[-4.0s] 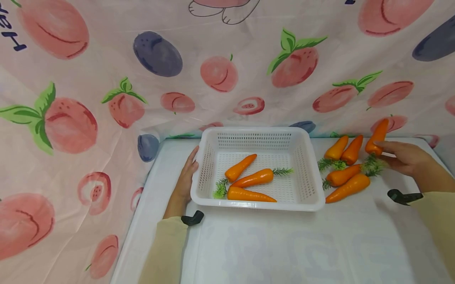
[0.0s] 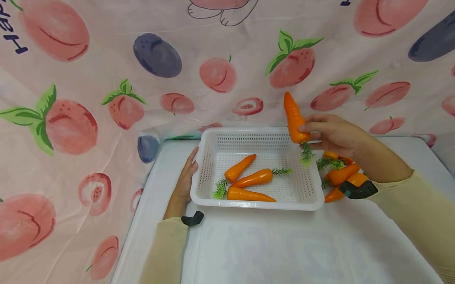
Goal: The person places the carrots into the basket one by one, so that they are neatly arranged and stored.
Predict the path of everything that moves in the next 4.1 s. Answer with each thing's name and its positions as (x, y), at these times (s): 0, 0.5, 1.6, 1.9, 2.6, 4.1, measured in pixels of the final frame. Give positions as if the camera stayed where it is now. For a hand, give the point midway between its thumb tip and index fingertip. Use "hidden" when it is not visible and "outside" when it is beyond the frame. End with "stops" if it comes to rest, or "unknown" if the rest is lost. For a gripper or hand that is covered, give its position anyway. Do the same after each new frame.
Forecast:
orange toy carrot with green leaves: (295, 119) (284, 123) (269, 132) (267, 133) (267, 134) (246, 168)
right hand: (297, 126) (288, 131) (274, 140) (273, 141) (274, 143) (275, 146)

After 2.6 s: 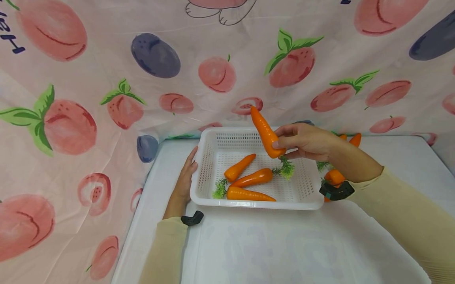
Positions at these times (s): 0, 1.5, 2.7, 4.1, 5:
orange toy carrot with green leaves: (267, 133) (246, 167) stops
right hand: (273, 143) (274, 146) (309, 137) (349, 158) (357, 175)

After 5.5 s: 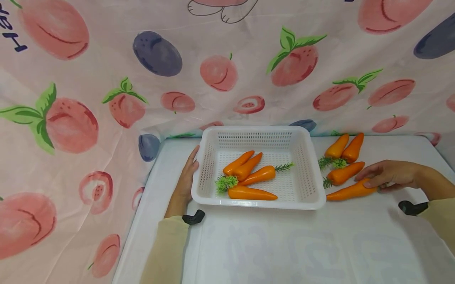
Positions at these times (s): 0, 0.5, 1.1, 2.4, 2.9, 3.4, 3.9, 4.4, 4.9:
orange toy carrot with green leaves: (354, 190) (354, 189) (354, 190) (353, 181) (353, 175) (346, 168) (334, 163) (324, 159) (309, 157)
right hand: (359, 182) (360, 183) (360, 183) (362, 171) (360, 164) (353, 156) (341, 151) (331, 147) (314, 144)

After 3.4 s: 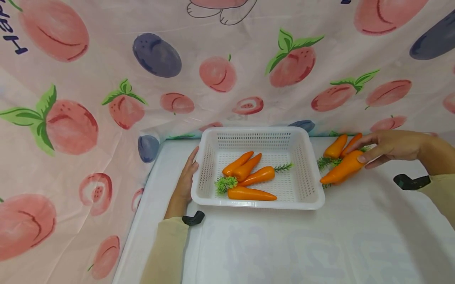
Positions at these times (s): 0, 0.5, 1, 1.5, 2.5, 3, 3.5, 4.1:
orange toy carrot with green leaves: (345, 168) (333, 163) (322, 159) (308, 157) (278, 159) stops
right hand: (351, 156) (339, 151) (329, 147) (313, 144) (282, 147) (280, 147) stops

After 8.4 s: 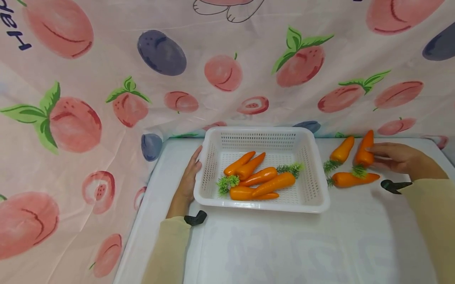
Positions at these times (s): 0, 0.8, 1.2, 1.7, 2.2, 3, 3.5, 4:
orange toy carrot with green leaves: (365, 150) (368, 141) (365, 137) (361, 134) (355, 132) (338, 131) (321, 131) (303, 131)
right hand: (367, 148) (370, 139) (367, 135) (362, 132) (356, 128) (339, 126) (322, 125) (302, 125)

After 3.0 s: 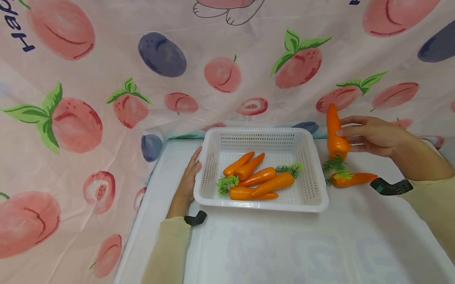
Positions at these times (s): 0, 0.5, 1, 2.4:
orange toy carrot with green leaves: (336, 131) (319, 132) (301, 131) (279, 137)
right hand: (337, 127) (320, 125) (301, 126) (280, 132)

